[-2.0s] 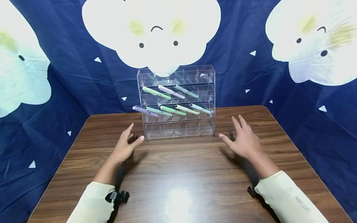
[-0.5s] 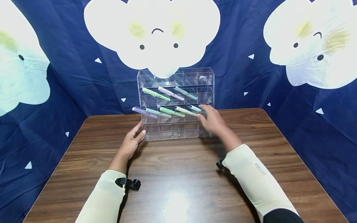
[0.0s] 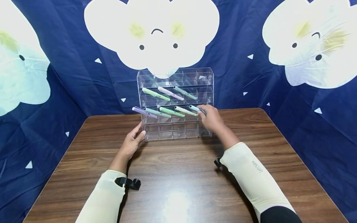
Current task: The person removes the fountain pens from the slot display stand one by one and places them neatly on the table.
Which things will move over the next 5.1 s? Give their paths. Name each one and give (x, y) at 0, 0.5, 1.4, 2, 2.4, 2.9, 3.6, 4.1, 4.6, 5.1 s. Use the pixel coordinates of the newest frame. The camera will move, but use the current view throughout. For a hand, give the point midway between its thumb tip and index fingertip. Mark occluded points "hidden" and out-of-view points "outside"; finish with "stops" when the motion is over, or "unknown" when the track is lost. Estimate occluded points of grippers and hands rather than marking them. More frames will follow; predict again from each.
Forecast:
pale blue fountain pen: (198, 110) (199, 109) (201, 102) (194, 116) (181, 129) (169, 143) (154, 156) (153, 159) (151, 163) (151, 164)
right hand: (193, 109) (194, 110) (197, 100) (191, 107) (176, 119) (163, 133) (148, 146) (146, 150) (145, 154) (144, 156)

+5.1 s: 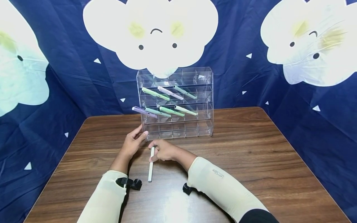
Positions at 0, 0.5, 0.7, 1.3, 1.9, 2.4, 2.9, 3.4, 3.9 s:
right hand: (144, 156) (143, 156) (144, 155) (153, 144) (171, 127) (180, 114) (179, 110) stops

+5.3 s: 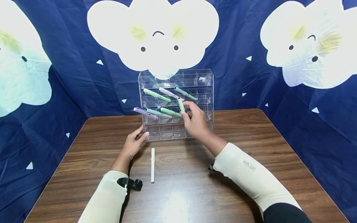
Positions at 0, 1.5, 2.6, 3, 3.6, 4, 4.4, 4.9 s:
pale cream fountain pen: (184, 111) (166, 150) (160, 162) (160, 164) stops
right hand: (177, 108) (158, 141) (152, 153) (151, 156) (151, 156) (151, 153) (152, 150) (154, 143)

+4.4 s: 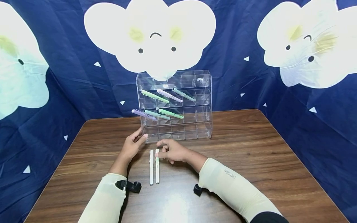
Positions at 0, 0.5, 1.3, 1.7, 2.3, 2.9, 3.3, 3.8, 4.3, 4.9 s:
mint green fountain pen: (171, 114) (171, 114) (171, 114) (171, 114) (170, 113) (169, 114) (170, 111) (172, 109) (175, 104) (174, 119)
right hand: (151, 151) (152, 145) (163, 118) (165, 113) (162, 113) (161, 113) (163, 112) (166, 104) (172, 96) (167, 109)

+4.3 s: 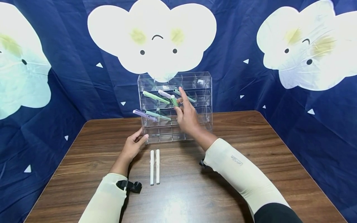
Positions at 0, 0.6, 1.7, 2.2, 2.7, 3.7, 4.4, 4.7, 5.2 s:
mint green fountain pen: (176, 105) (175, 120) (167, 148) (166, 159) (165, 163) (164, 166) stops
right hand: (173, 96) (168, 110) (160, 139) (158, 150) (157, 152) (156, 156) (157, 153) (157, 153) (156, 149)

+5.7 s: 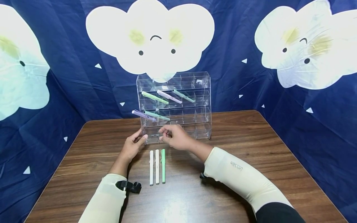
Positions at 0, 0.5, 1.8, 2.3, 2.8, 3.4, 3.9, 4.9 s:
teal fountain pen: (157, 115) (157, 115) (156, 115) (155, 115) (156, 110) (154, 108) (155, 120) (165, 145)
right hand: (154, 137) (152, 122) (147, 114) (148, 113) (150, 110) (147, 106) (149, 114) (158, 135)

